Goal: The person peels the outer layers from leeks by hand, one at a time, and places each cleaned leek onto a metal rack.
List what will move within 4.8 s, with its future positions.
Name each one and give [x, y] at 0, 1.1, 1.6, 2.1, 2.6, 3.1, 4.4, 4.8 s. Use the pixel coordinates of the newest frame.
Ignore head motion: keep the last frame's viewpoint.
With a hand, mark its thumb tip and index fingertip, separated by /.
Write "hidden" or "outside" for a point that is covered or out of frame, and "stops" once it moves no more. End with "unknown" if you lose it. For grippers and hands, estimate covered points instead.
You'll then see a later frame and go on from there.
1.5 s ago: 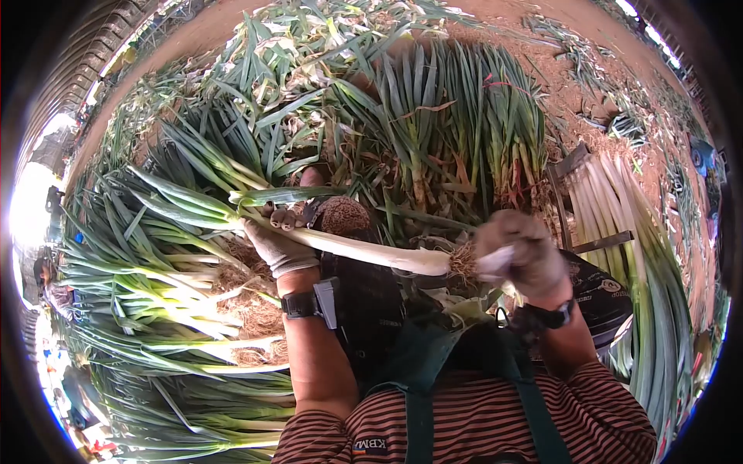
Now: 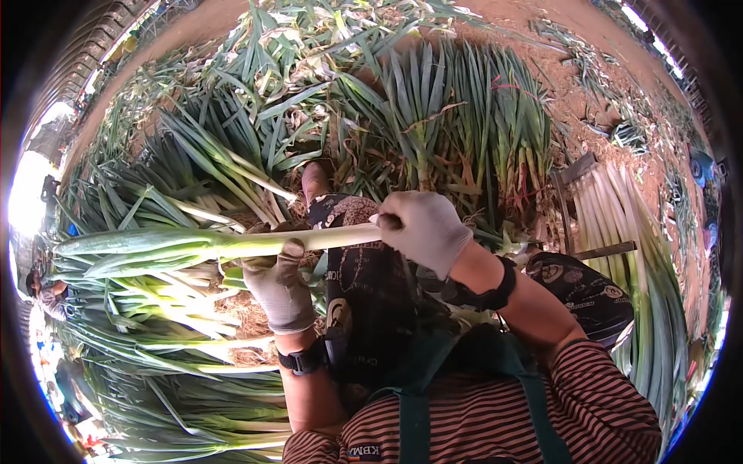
leek with long white stalk: [261, 244] [256, 288] [262, 297] [292, 312] [275, 311] [266, 303] [275, 281] [262, 279]
white strip of leek skin: hidden hidden hidden [459, 159] [454, 196] stops
left hand: [288, 239]/[270, 234] [264, 290]/[234, 266] [280, 305]/[247, 285] [292, 331]/[264, 342] [284, 334]/[245, 331] [259, 320]/[226, 310] [230, 287]/[230, 269] [213, 288]/[215, 272]
right hand: [385, 219]/[389, 212] [398, 246]/[399, 238] [393, 237]/[397, 231] [462, 187]/[458, 193] [409, 242]/[413, 234] [408, 264]/[405, 239] [467, 217]/[466, 214] [411, 256]/[409, 226]

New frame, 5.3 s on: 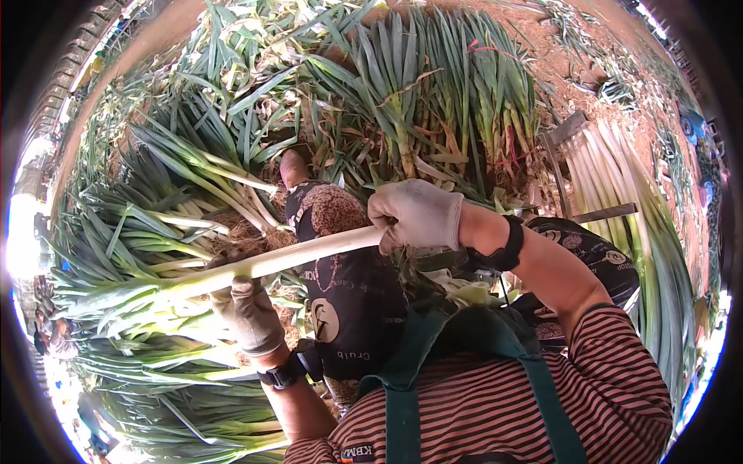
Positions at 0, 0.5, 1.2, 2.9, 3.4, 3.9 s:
leek with long white stalk: [244, 270] [240, 270] [218, 271] hidden hidden hidden
thick leafy leek with brown outer skin: [399, 125] [399, 125] [399, 125] [402, 104] [266, 95] [272, 77]
left hand: [238, 278]/[219, 257] [233, 271]/[225, 260] [230, 255]/[232, 249] [335, 149]/[338, 146] [301, 128]/[310, 124] [405, 181]/[412, 173]
right hand: [386, 248]/[387, 223] [386, 240]/[387, 226] [431, 207]/[437, 199] [405, 175]/[402, 181] [392, 238]/[397, 215] [443, 247]/[448, 232]

